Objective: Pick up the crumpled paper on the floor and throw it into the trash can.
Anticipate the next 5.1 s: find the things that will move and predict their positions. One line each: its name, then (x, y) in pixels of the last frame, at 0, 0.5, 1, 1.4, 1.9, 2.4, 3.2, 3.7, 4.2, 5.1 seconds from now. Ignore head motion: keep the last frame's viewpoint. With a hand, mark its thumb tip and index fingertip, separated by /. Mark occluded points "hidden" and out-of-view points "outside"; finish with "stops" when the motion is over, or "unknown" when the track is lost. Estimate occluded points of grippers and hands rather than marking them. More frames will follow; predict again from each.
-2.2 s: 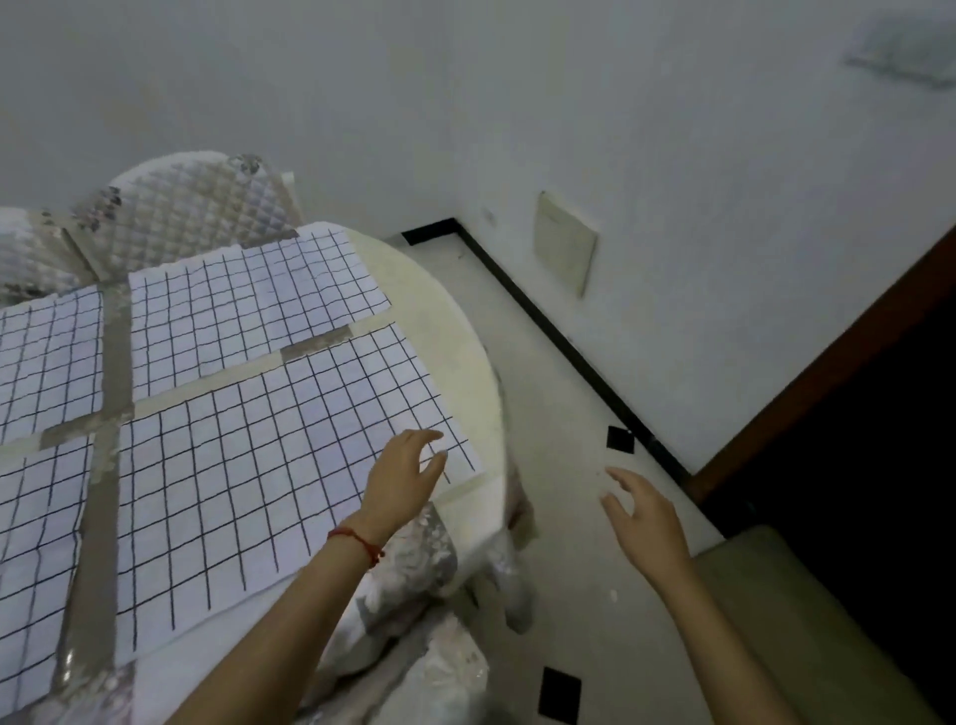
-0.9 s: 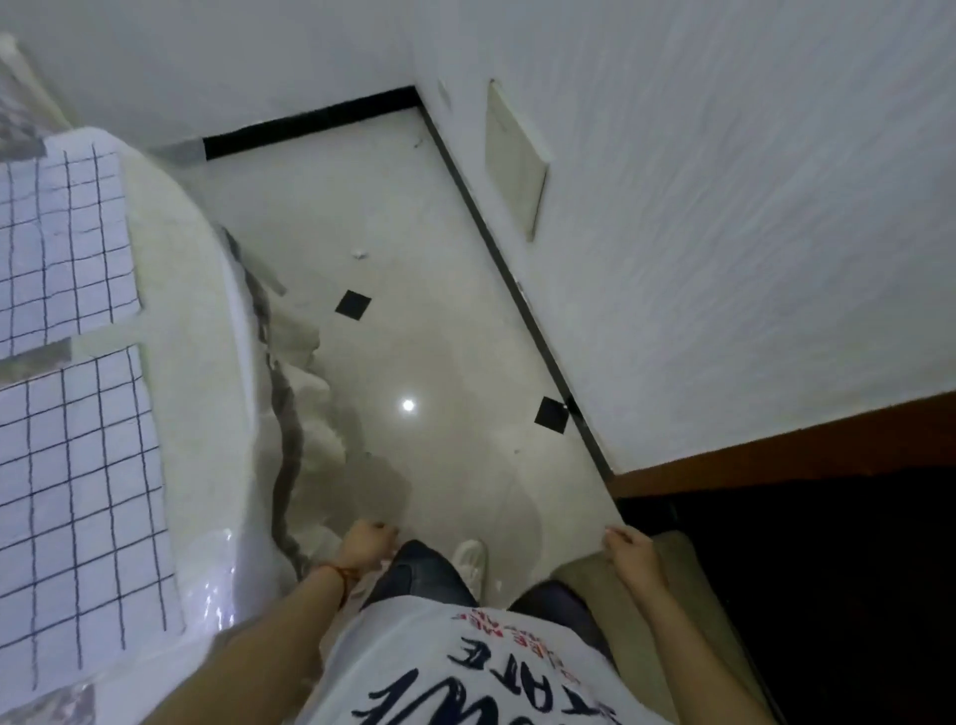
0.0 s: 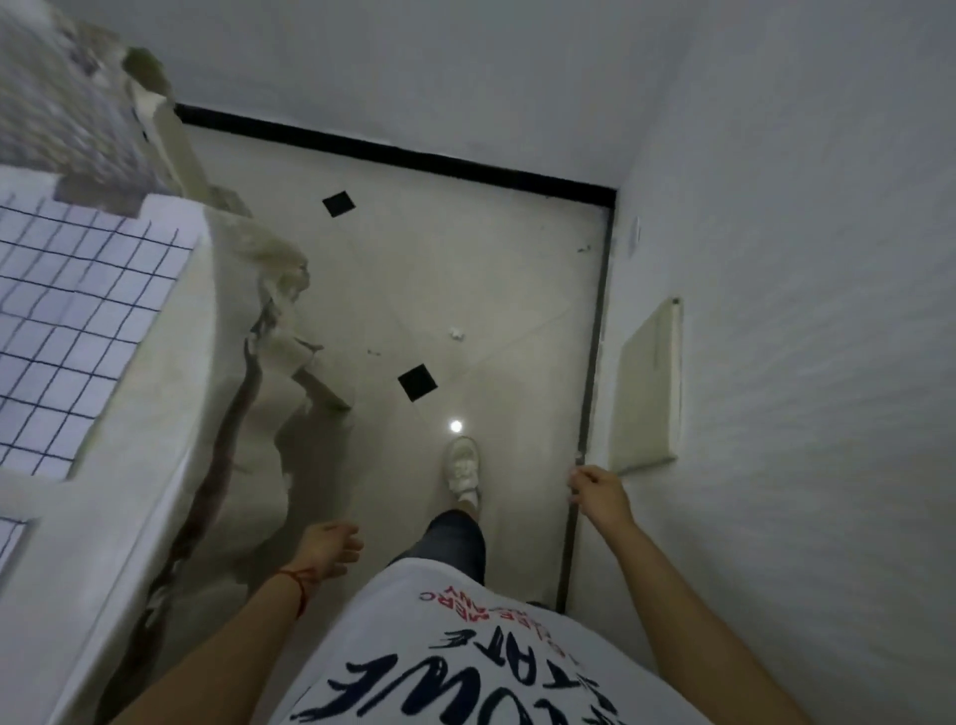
crumpled white paper: (456, 333) (456, 333) (456, 333) (456, 333) (455, 335) (450, 332) (463, 193) (440, 109) (312, 58) outside
left hand: (357, 527)/(360, 537) (406, 269)/(411, 281) (402, 257)/(411, 255) (385, 290)/(393, 289) (389, 339)/(392, 341) (388, 337)/(393, 340) (341, 202)/(347, 200) (305, 124)/(311, 116) (231, 112)/(245, 127) (64, 40)/(72, 41)
right hand: (570, 474)/(562, 478) (584, 307)/(577, 311) (524, 203)/(521, 216) (471, 255)/(470, 263) (443, 319)/(445, 316) (439, 317)/(442, 321) (445, 166)/(447, 169) (426, 78)/(427, 83) (291, 28)/(294, 32) outside

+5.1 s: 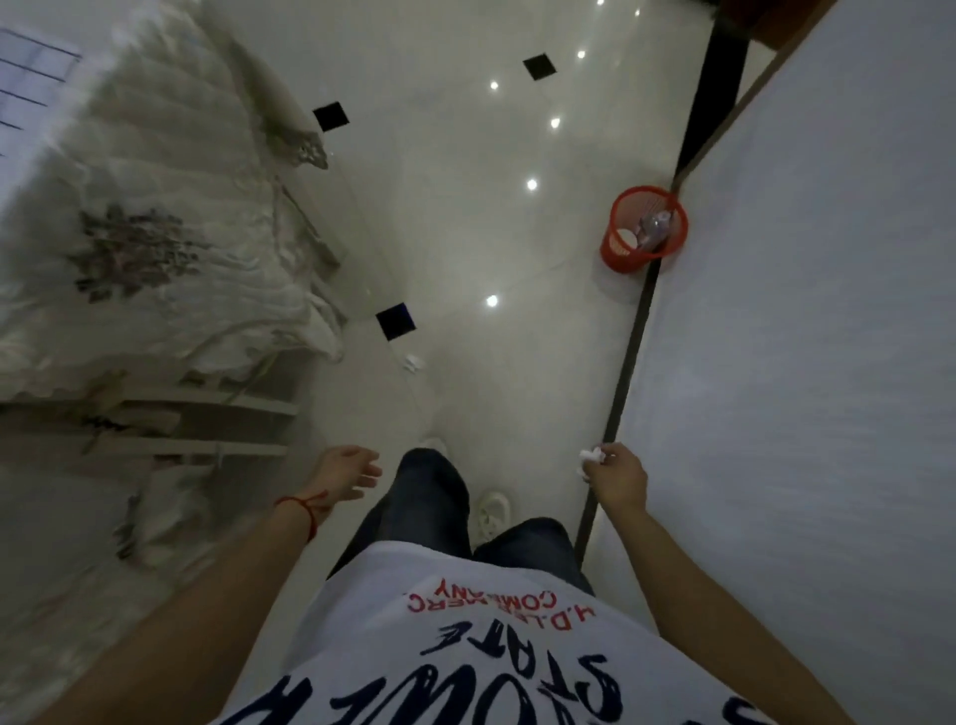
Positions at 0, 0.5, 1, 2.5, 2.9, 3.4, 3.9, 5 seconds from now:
crumpled white paper: (592, 459) (536, 331) (508, 304) (497, 311) (563, 262) (644, 203) (697, 171) (679, 188)
crumpled white paper: (412, 362) (412, 362) (412, 362) (430, 329) (480, 248) (556, 137) (627, 100) (666, 165)
left hand: (375, 454)/(379, 461) (367, 348)/(372, 355) (400, 320)/(404, 330) (431, 328)/(427, 329) (484, 244)/(478, 249) (562, 138)/(550, 144) (631, 103)/(628, 99) (660, 159)/(646, 169)
right hand: (587, 461)/(589, 455) (530, 335)/(532, 335) (506, 309)/(507, 309) (492, 313)/(494, 311) (556, 263)/(559, 264) (638, 204)/(638, 207) (688, 177)/(693, 173) (689, 199)/(690, 211)

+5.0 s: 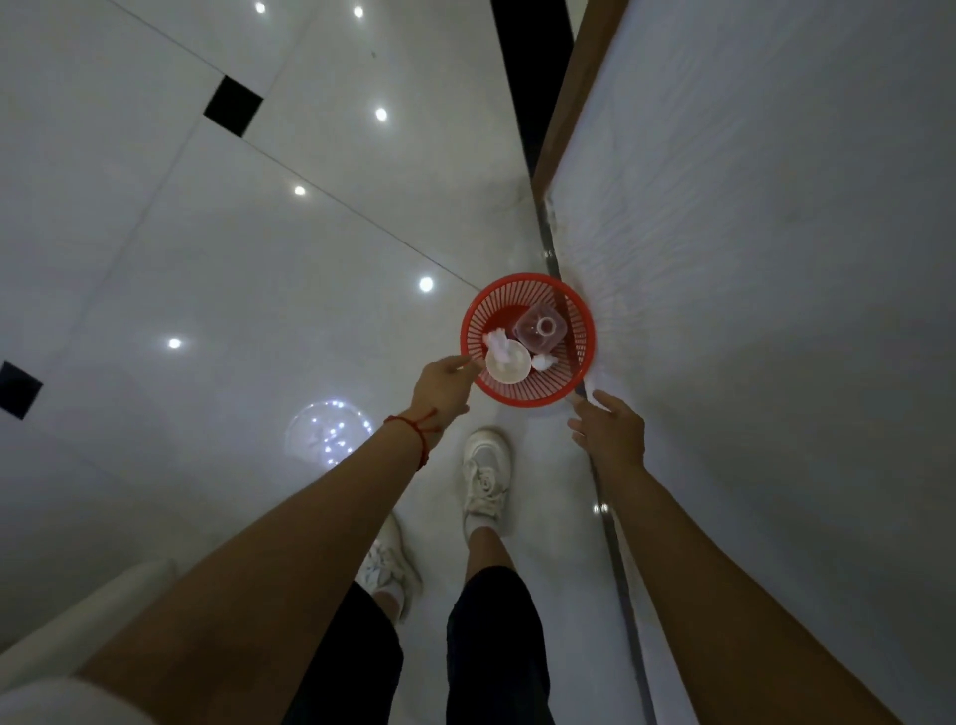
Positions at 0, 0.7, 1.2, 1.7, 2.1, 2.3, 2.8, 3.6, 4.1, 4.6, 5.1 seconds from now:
left hand: (480, 358)/(469, 359) (29, 693)/(77, 677) outside outside outside outside outside outside outside outside outside
right hand: (571, 398)/(585, 392) (473, 560)/(488, 571) (126, 494)/(166, 489) outside outside outside outside outside outside outside outside

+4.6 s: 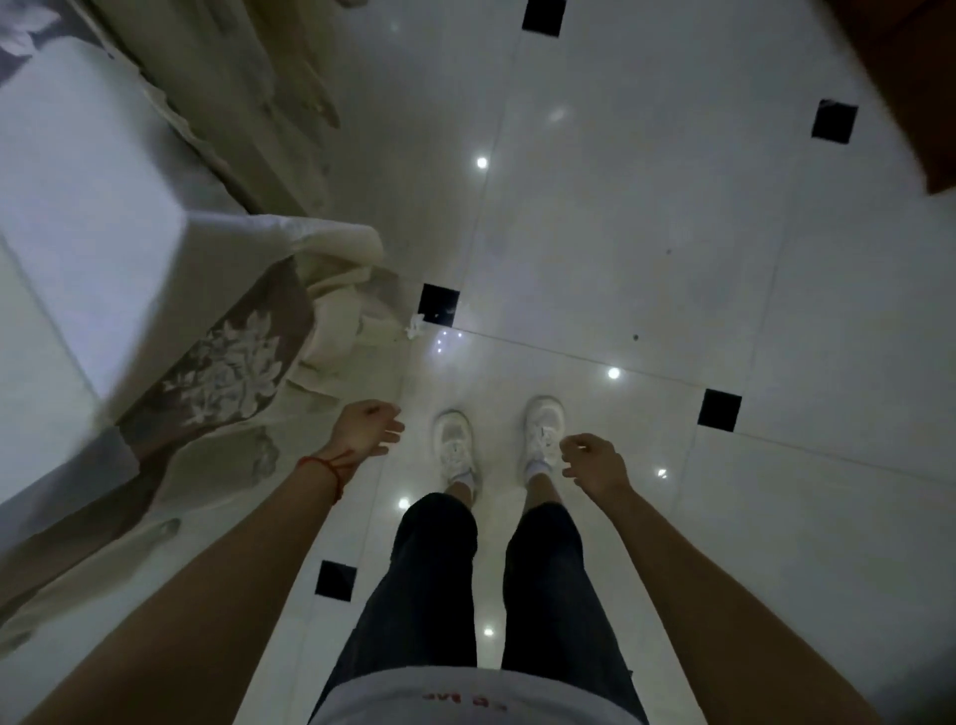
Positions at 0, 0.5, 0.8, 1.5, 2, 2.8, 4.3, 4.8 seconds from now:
crumpled white paper: (414, 324) (414, 324) (413, 327) (466, 339) (532, 363) (358, 564) outside outside
left hand: (397, 406)/(403, 413) (427, 357)/(434, 360) (416, 351)/(419, 354) (439, 374)/(444, 375) (441, 416)/(451, 416) outside outside outside
right hand: (558, 443)/(557, 447) (461, 335)/(465, 329) (418, 327)/(414, 309) (465, 336)/(466, 337) (524, 368)/(530, 371) (349, 630)/(362, 638) outside outside

